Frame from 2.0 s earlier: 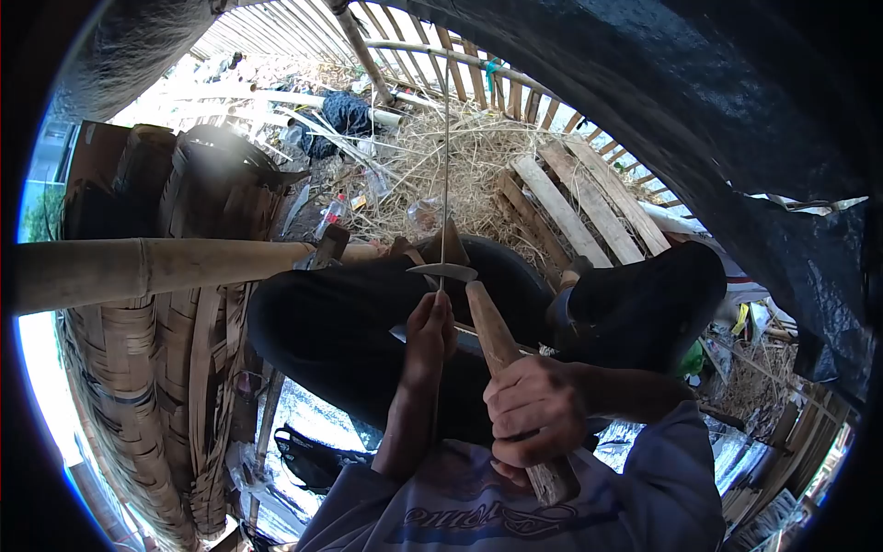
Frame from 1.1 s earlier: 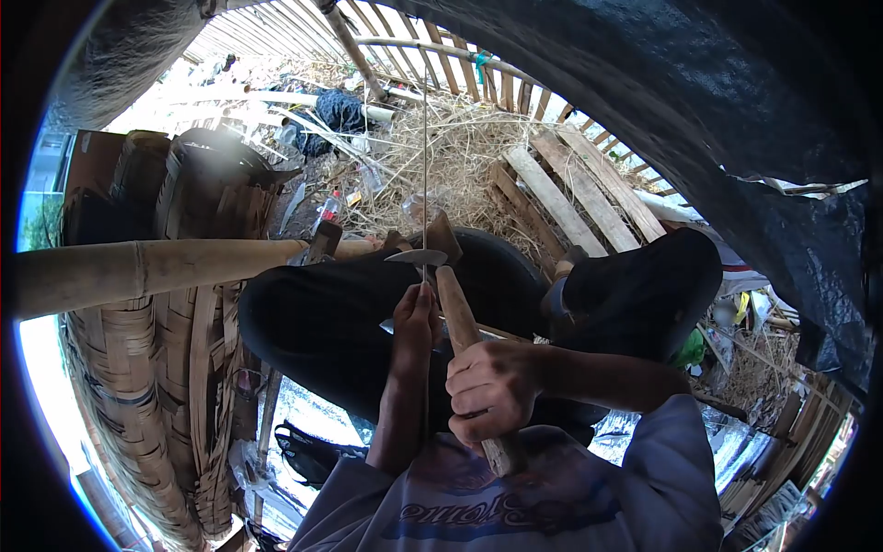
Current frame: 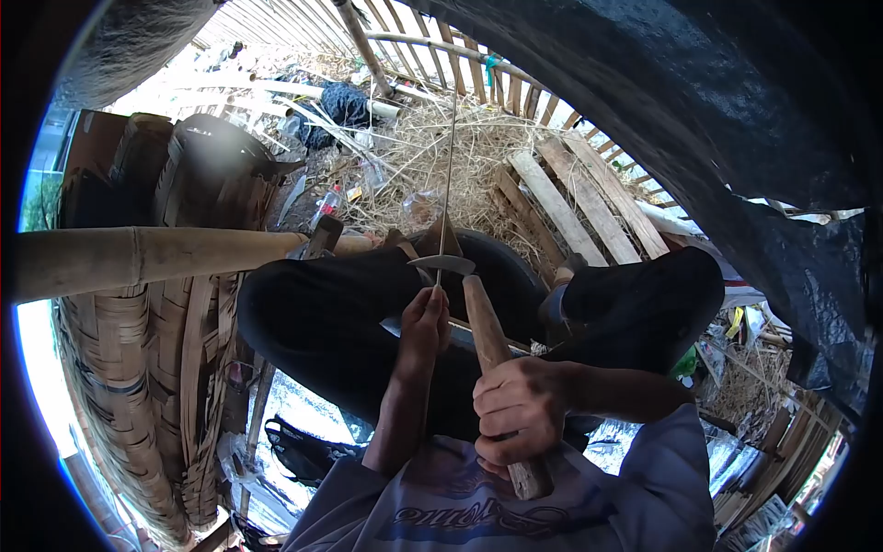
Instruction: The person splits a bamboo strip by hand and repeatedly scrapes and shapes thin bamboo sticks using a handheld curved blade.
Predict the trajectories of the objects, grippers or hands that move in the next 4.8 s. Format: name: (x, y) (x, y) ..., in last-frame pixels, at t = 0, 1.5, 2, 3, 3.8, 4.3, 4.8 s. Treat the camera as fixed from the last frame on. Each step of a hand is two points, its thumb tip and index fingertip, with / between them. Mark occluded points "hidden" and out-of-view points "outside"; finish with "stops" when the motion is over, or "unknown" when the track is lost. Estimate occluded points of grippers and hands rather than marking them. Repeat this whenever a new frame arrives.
thin bamboo stick: (441, 248) (460, 244) (461, 242) (451, 243) (436, 244) (435, 242) hidden
curved knife with wooden handle: (491, 342) (492, 307) (497, 302) (488, 321) (483, 327) (477, 331) (488, 279)
left hand: (437, 290)/(445, 304) (445, 291)/(455, 303) (447, 290)/(457, 302) (443, 290)/(451, 304) (434, 287)/(443, 300) (432, 286)/(439, 301) (451, 293)/(463, 299)
right hand: (479, 439)/(490, 427) (478, 417)/(484, 399) (475, 416)/(487, 394) (481, 427)/(489, 409) (482, 439)/(489, 412) (472, 429)/(474, 411) (469, 381)/(467, 363)

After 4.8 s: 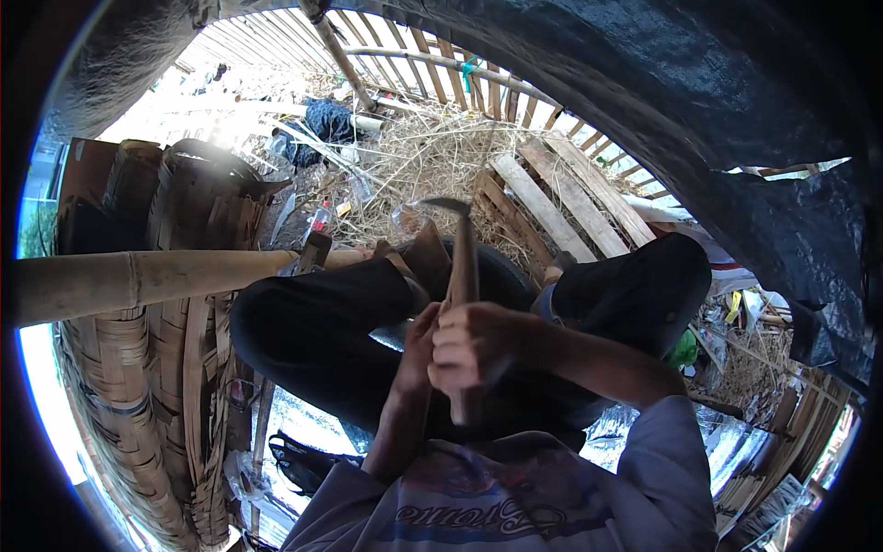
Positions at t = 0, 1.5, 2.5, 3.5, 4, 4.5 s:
thin bamboo stick: hidden (419, 254) (440, 255) (429, 259) (447, 259) (442, 260)
curved knife with wooden handle: (465, 280) (456, 325) (494, 323) (459, 319) (502, 256) (525, 286)
left hand: (435, 298)/(447, 303) (420, 289)/(429, 303) (437, 292)/(446, 304) (428, 289)/(435, 305) (442, 300)/(452, 310) (441, 295)/(448, 304)
right hand: (454, 381)/(450, 364) (451, 423)/(458, 403) (500, 415)/(511, 396) (455, 409)/(452, 388) (477, 337)/(474, 318) (524, 365)/(534, 354)

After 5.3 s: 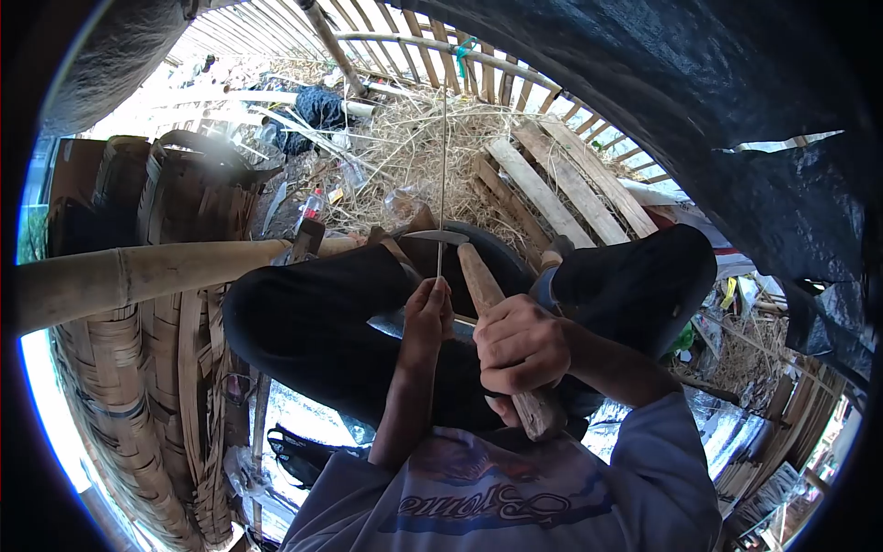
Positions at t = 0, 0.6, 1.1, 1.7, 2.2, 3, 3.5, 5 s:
curved knife with wooden handle: (490, 302) (474, 329) (493, 268) (478, 305) (479, 292) (485, 292) (485, 304) (486, 293)
right hand: (486, 397)/(497, 380) (468, 418)/(477, 406) (476, 372)/(484, 351) (479, 400)/(479, 389) (472, 392)/(476, 377) (482, 409)/(490, 385) (487, 401)/(491, 391) (491, 386)/(500, 373)

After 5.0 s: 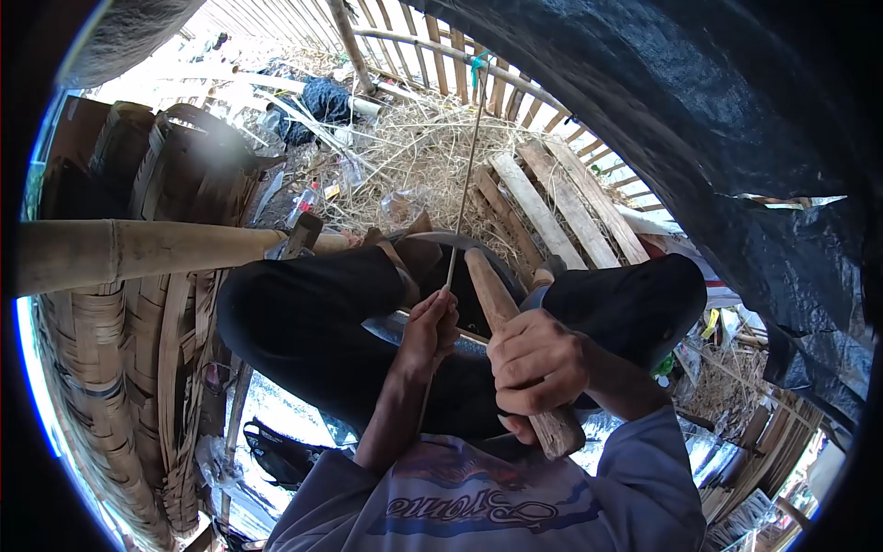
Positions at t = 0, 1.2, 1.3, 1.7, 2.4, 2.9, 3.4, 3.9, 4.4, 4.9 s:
thin bamboo stick: (455, 248) (471, 255) (461, 250) (478, 261) (481, 253) (470, 261) (465, 260) (454, 262) (456, 266) (450, 271)
curved knife with wooden handle: (501, 310) (534, 241) (573, 218) (521, 251) (517, 262) (586, 252) (567, 248) (556, 257) (549, 267) (549, 269)
left hand: (444, 289)/(452, 307) (452, 305)/(460, 322) (444, 310)/(454, 326) (454, 332)/(455, 347) (464, 305)/(467, 316) (446, 333)/(452, 340) (442, 318)/(449, 332) (438, 314)/(443, 329) stops
right hand: (499, 400)/(509, 388) (512, 258)/(518, 256) (544, 198)/(550, 203) (496, 211)/(501, 216) (486, 237)/(491, 237) (610, 181)/(606, 193) (680, 189)/(665, 198) (658, 184)/(643, 199) (653, 184)/(637, 201) (648, 185)/(632, 201)

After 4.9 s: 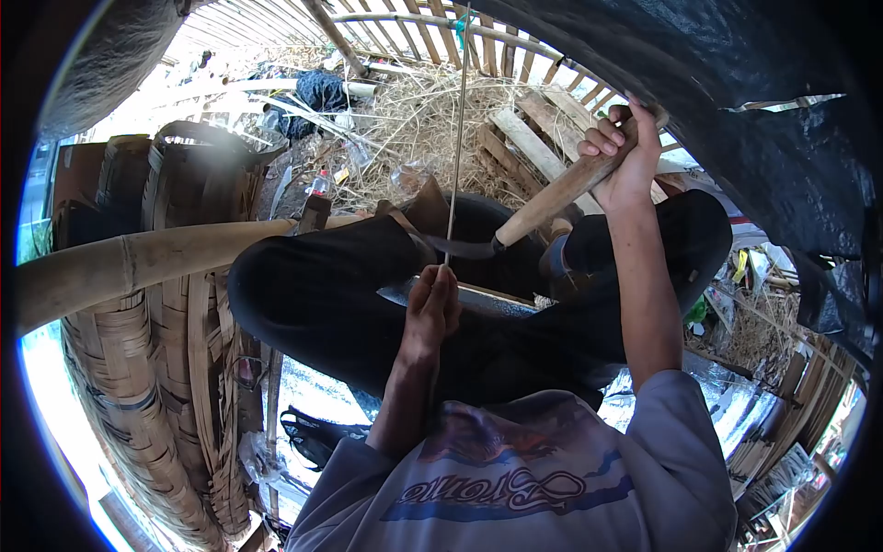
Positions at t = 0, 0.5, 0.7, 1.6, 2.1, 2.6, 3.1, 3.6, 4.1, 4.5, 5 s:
thin bamboo stick: (451, 221) (456, 216) (454, 208) (453, 200) (446, 201) (454, 196) (455, 194) (475, 193) (454, 178) (435, 194) (428, 201)
curved knife with wooden handle: (550, 203) (552, 201) (550, 200) (555, 187) (531, 272) (508, 269) (547, 185) (524, 178) (548, 175) (596, 169) (552, 216)
left hand: (442, 269)/(452, 280) (446, 269)/(455, 279) (446, 266)/(455, 276) (451, 264)/(454, 273) (446, 256)/(450, 264) (449, 258)/(456, 265) (446, 260)/(456, 272) (458, 288)/(462, 296) (451, 244)/(459, 250) (430, 235)/(444, 245) (419, 229)/(426, 226)
right hand: (639, 101)/(625, 120) (644, 100)/(629, 118) (645, 102)/(630, 120) (653, 103)/(633, 116) (578, 366)/(579, 334) (511, 369)/(516, 354) (517, 159)/(531, 153) (484, 150)/(492, 154) (510, 149)/(519, 152) (696, 145)/(678, 144) (694, 181)/(659, 181)

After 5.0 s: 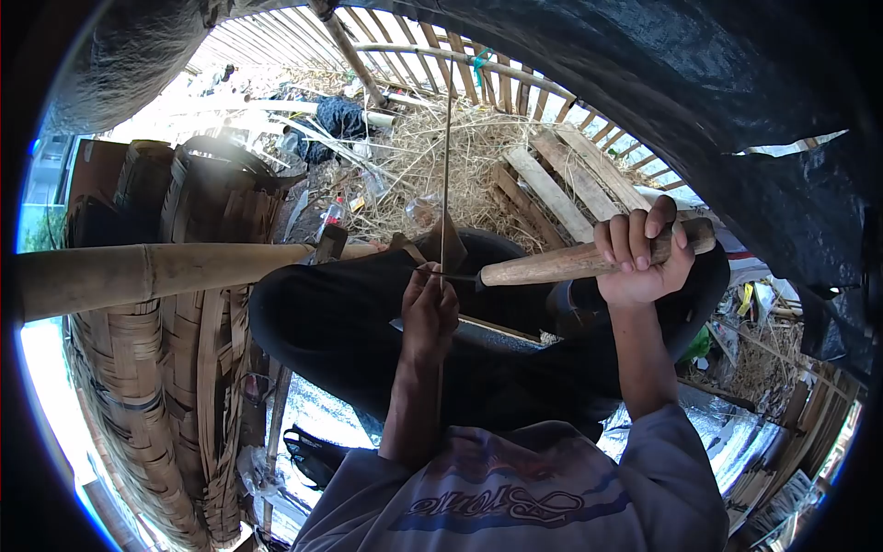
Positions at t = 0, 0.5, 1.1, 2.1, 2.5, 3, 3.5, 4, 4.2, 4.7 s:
thin bamboo stick: (444, 241) (430, 232) (427, 230) (421, 208) (437, 196) (486, 202) (443, 202) (452, 176) (468, 166) (517, 156)
curved knife with wooden handle: (559, 265) (532, 337) (516, 331) (515, 338) (559, 280) (513, 242) (518, 233) (497, 286) (508, 267) (525, 249)
left hand: (435, 268)/(442, 266) (430, 276)/(442, 257) (425, 275)/(439, 257) (416, 270)/(426, 265) (435, 271)/(439, 273) (473, 294)/(477, 276) (433, 292)/(453, 283) (430, 285)/(456, 244) (449, 289)/(468, 238) (502, 323)/(492, 242)
right hand: (689, 233)/(657, 234) (625, 458)/(616, 423) (561, 479)/(569, 449) (558, 477)/(568, 450) (614, 418)/(618, 380) (476, 225)/(482, 221) (476, 212)/(479, 218) (470, 264)/(457, 254) (479, 255)/(466, 244) (497, 254)/(484, 254)

